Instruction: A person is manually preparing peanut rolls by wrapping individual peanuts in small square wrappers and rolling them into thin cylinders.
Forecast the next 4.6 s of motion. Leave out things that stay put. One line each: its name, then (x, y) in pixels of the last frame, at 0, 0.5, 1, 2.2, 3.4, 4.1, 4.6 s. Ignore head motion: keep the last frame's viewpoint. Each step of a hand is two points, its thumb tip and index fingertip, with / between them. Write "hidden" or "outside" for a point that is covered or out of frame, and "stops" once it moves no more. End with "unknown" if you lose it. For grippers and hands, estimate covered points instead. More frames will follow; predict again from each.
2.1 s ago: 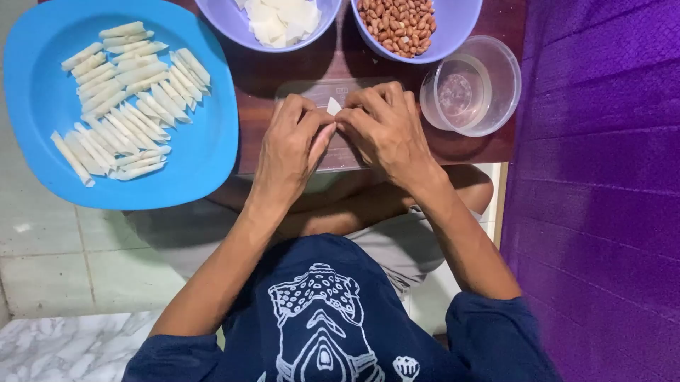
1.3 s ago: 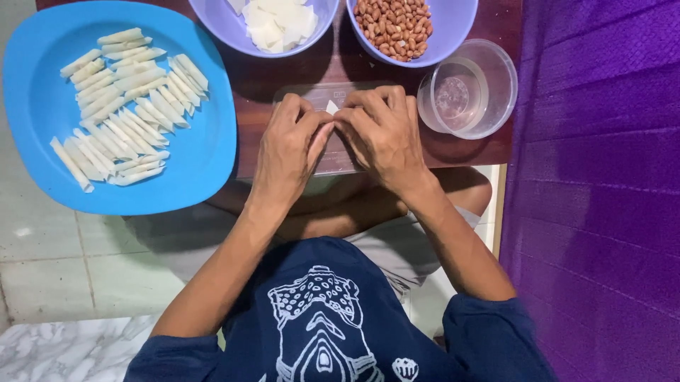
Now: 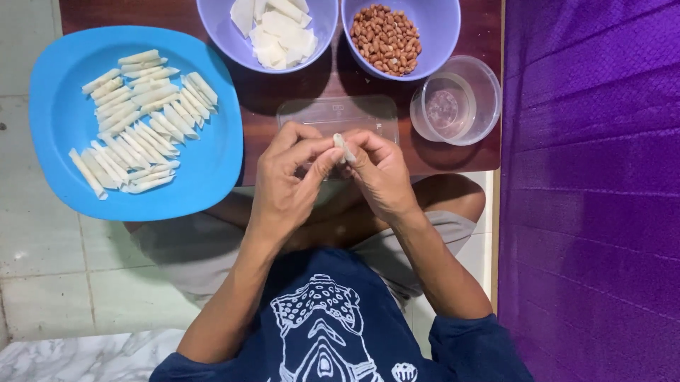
white wrapper rolled into a thin cylinder: (343, 149) (343, 150) (352, 157) (387, 150) (415, 146) (424, 150) (442, 158)
left hand: (341, 152)/(346, 140) (352, 156)/(348, 155) (364, 169)/(352, 160) (388, 150)/(389, 153) (414, 150)/(415, 154) (430, 154)/(430, 156) (444, 161)/(445, 161)
right hand: (346, 144)/(338, 152) (351, 157)/(349, 149) (361, 160)/(356, 156) (437, 148)/(433, 147) (429, 144)/(457, 125) (529, 155)/(494, 137) (501, 185)/(466, 162)

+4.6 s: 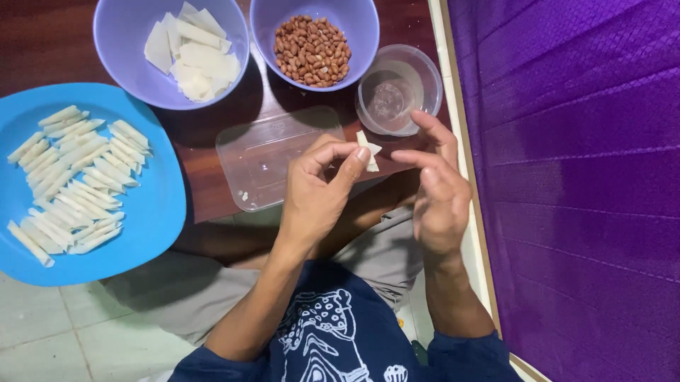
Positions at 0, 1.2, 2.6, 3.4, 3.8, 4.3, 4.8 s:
white wrapper rolled into a thin cylinder: (368, 151) (356, 156) (347, 170) (340, 171) (331, 173) (284, 186) (129, 222)
left hand: (369, 153)/(373, 153) (360, 158)/(361, 151) (359, 180)/(349, 167) (352, 179)/(342, 170) (344, 182)/(332, 173) (274, 213)/(261, 193) (1, 229)/outside
right hand: (422, 167)/(389, 150) (388, 174)/(359, 148) (366, 191)/(350, 168) (356, 198)/(343, 179) (339, 189)/(330, 171) (269, 206)/(266, 197) (82, 239)/(81, 235)

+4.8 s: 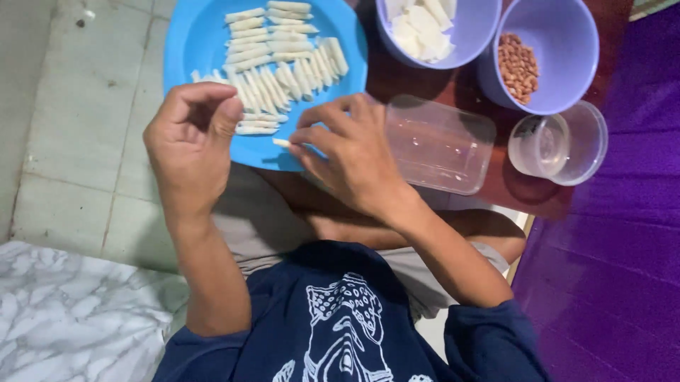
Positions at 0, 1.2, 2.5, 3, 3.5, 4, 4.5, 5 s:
white wrapper rolled into a thin cylinder: (285, 143) (248, 126) stops
clear rectangular plastic lid: (437, 145) (437, 145) (437, 145) (437, 152) (448, 154) (453, 160) (435, 155) (428, 152)
left hand: (245, 98)/(232, 91) (396, 150)/(403, 105) (421, 158)/(427, 126) (418, 164)/(426, 155) (428, 157)/(434, 150) (435, 66)/(444, 62) (417, 159)/(418, 119) (408, 161)/(410, 120)
right hand: (291, 144)/(293, 140) (425, 160)/(412, 100) (442, 167)/(445, 144) (495, 169)/(498, 153) (459, 168)/(462, 154) (524, 133)/(539, 111) (423, 157)/(436, 126) (416, 159)/(442, 124)

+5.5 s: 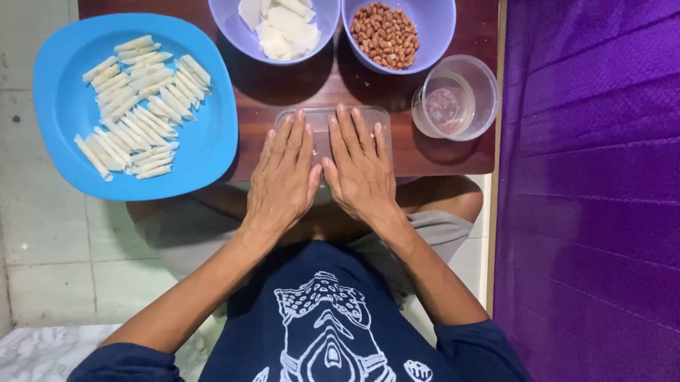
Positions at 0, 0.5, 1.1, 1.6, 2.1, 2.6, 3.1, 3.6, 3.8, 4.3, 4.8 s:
small square white wrapper: hidden hidden hidden hidden hidden hidden (287, 21) (342, 145) (335, 151) (325, 155) (324, 153)
left hand: (318, 162)/(309, 126) (318, 159)/(313, 119) (316, 159)/(312, 117) (320, 154)/(312, 119) (302, 90)/(298, 76) (298, 54)/(279, 35) (280, 39)/(271, 18) (333, 154)/(334, 149) (325, 152)/(330, 150) (324, 151)/(322, 130) (328, 160)/(325, 134)
right hand: (323, 158)/(331, 119) (321, 159)/(321, 122) (320, 158)/(320, 120) (323, 156)/(322, 123) (320, 111)/(348, 131) (326, 75)/(311, 20) (326, 85)/(313, 42) (346, 150)/(354, 123) (348, 151)/(358, 120) (335, 150)/(329, 129) (333, 163)/(328, 140)

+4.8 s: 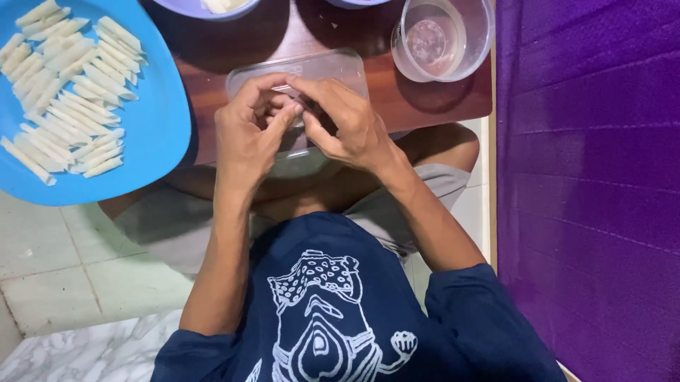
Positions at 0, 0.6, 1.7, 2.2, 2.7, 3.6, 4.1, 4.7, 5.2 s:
small square white wrapper: (291, 100) (289, 91) (296, 102) (295, 111) (306, 116) (308, 115) (303, 103) (306, 109) (311, 106)
left hand: (299, 108)/(290, 77) (299, 110)/(290, 74) (293, 97)/(292, 100) (288, 99)/(292, 95) (308, 121)/(304, 109) (295, 114)/(296, 100) (284, 119)/(282, 106) (300, 120)/(297, 118) (301, 89)/(296, 88)
right hand: (304, 110)/(292, 82) (305, 116)/(290, 78) (311, 107)/(313, 73) (306, 120)/(315, 80) (318, 116)/(331, 81) (323, 119)/(336, 82) (327, 101)/(320, 72) (317, 109)/(311, 76) (323, 104)/(325, 103)

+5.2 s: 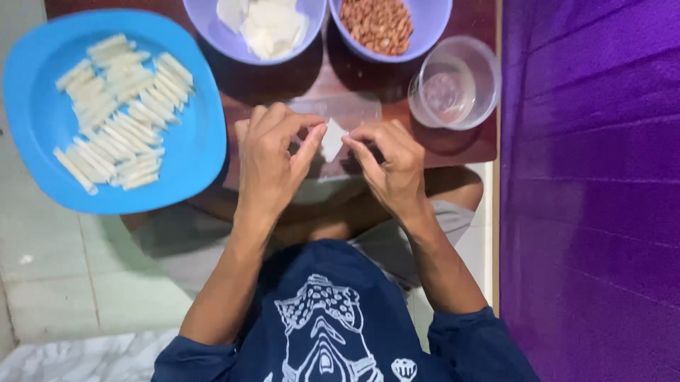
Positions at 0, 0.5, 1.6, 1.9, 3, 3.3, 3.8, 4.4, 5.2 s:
left hand: (327, 126)/(322, 124) (336, 47)/(352, 4) (342, 44)/(351, 28) (335, 50)/(349, 26) (319, 160)/(316, 160) (320, 162)/(318, 161) stops
right hand: (345, 140)/(347, 139) (362, 35)/outside (394, 16)/(389, 15) (395, 5)/outside (327, 165)/(322, 156) (329, 159)/(322, 154) (331, 163)/(328, 156) (330, 165)/(326, 157) (328, 166)/(325, 163)

